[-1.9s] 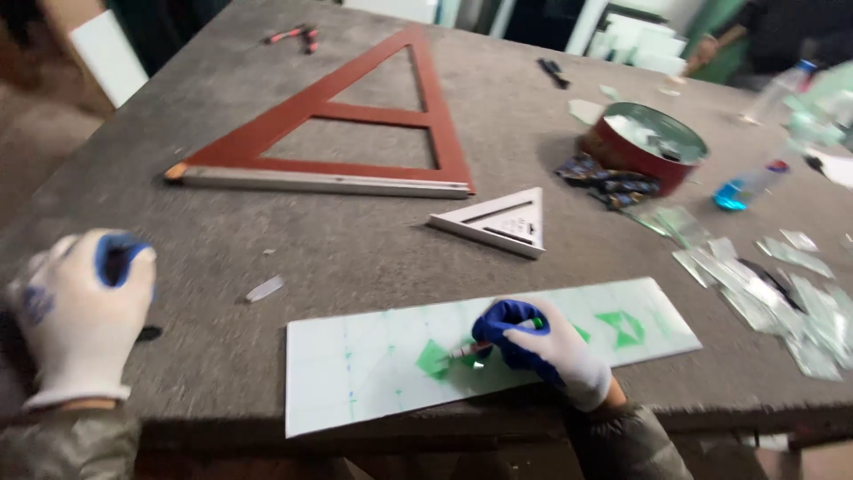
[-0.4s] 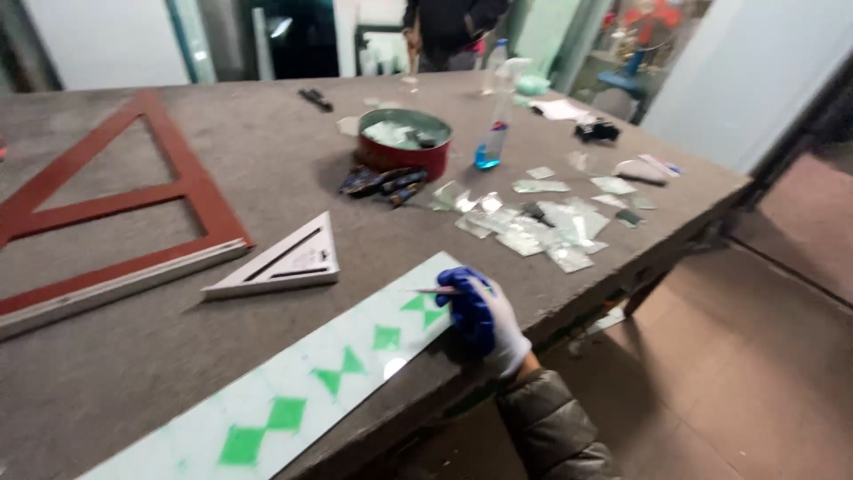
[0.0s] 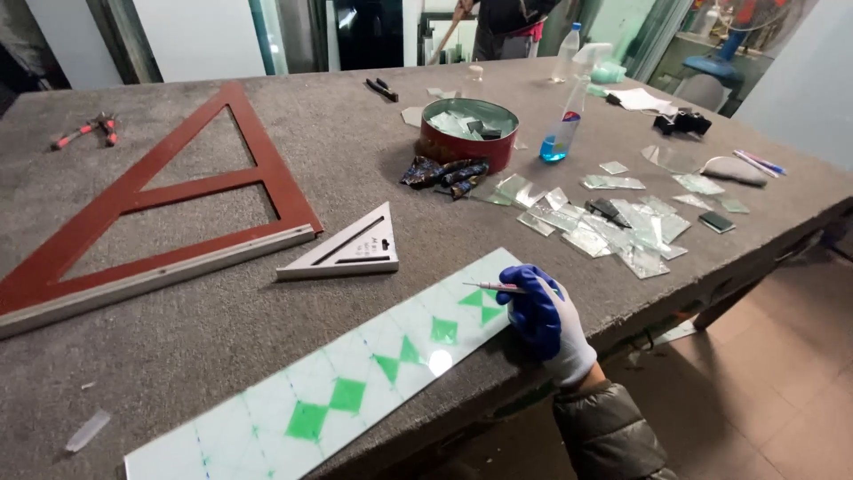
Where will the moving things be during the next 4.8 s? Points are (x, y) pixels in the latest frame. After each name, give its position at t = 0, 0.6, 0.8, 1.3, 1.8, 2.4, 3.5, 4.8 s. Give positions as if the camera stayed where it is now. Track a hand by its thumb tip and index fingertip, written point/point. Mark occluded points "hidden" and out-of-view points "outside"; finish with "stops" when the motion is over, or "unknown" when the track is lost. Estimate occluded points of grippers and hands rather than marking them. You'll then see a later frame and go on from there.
green marker pen: (504, 287) (502, 292) (504, 293) (522, 280) (522, 275) (514, 291) stops
right hand: (518, 297)/(504, 280) (517, 304)/(505, 283) (519, 305)/(506, 285) (530, 306)/(520, 275) (532, 265)/(525, 270) (523, 303)/(519, 284) (535, 265)/(525, 274) (531, 292)/(520, 277)

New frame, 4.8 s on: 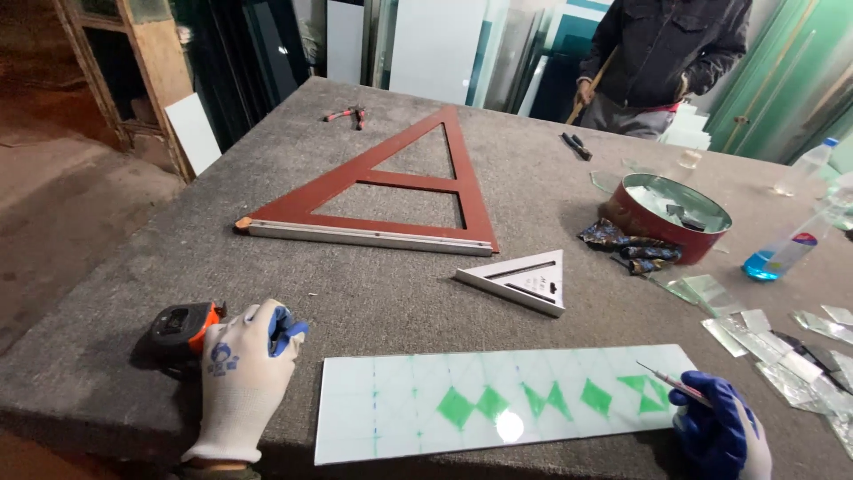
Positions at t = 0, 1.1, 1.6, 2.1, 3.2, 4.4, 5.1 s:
left hand: (301, 334)/(283, 333) (295, 340)/(287, 326) (296, 335)/(271, 338) (278, 334)/(264, 329) (267, 325)/(276, 308) (300, 331)/(283, 318) (298, 335)/(285, 320)
right hand: (697, 402)/(688, 380) (682, 415)/(685, 384) (675, 408)/(675, 375) (691, 376)/(676, 378) unknown

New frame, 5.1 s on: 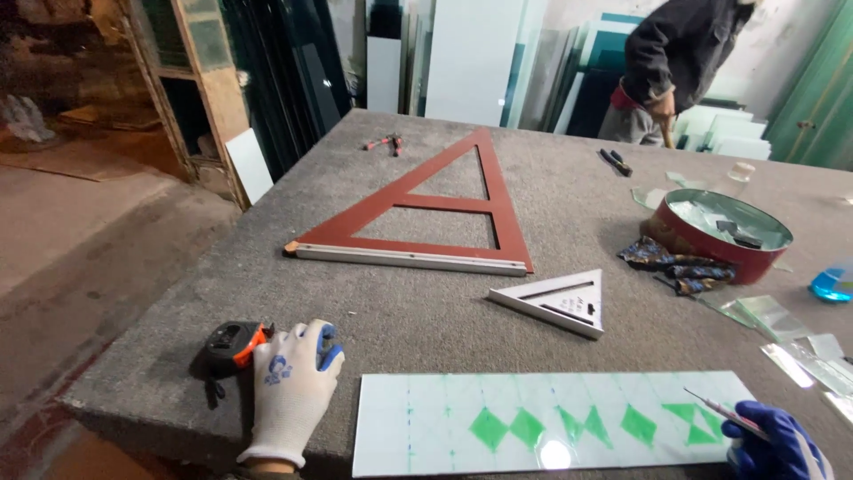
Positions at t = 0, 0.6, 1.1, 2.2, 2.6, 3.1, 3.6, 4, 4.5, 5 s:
green marker pen: (733, 417) (738, 417) (740, 415) outside (759, 448) (762, 458) (758, 450) (749, 435) (602, 409) (568, 380)
left hand: (340, 354)/(328, 340) (339, 343)/(323, 363) (342, 350)/(321, 368) (349, 360)/(338, 363) (350, 357)/(338, 357) (336, 362)/(342, 351) (360, 360)/(351, 327) (360, 362)/(360, 334) (358, 356)/(354, 346) (358, 351)/(351, 347)
right hand: (741, 434)/(735, 410) (741, 441)/(751, 412) (745, 439)/(745, 407) outside (760, 436)/(747, 430) (762, 449)/(759, 448) (773, 432)/(753, 435) (750, 434)/(736, 421) (603, 406)/(595, 399) (562, 373)/(562, 379)

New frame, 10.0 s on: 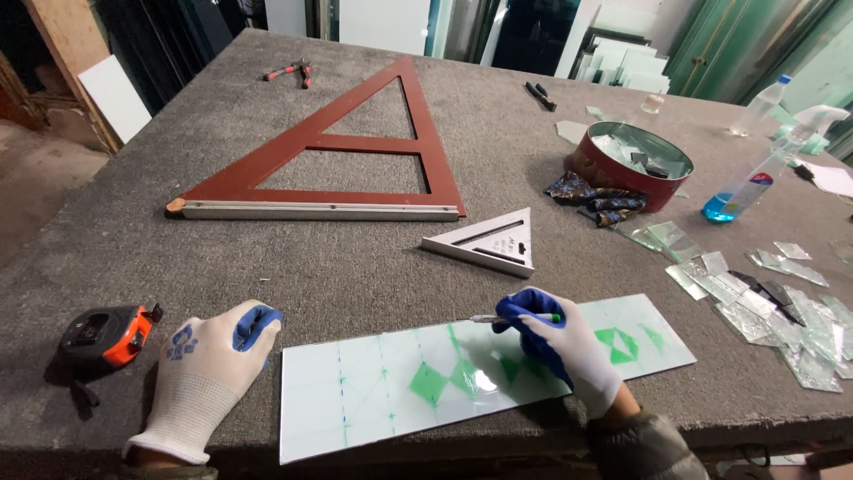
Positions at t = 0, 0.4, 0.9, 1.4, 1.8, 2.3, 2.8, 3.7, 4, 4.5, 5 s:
green marker pen: (507, 319) (498, 336) (492, 345) (493, 343) (489, 350) (490, 349) (502, 344) (499, 340) (497, 337) (499, 336) (506, 340)
right hand: (504, 311)/(502, 318) (499, 337)/(494, 332) (489, 346)/(490, 338) (486, 351)/(487, 342) (484, 355)/(484, 348) (482, 349)/(484, 352) (504, 346)/(501, 333) (501, 340)/(492, 334) (500, 339)/(493, 333) (503, 339)/(493, 334) (508, 339)/(499, 337)

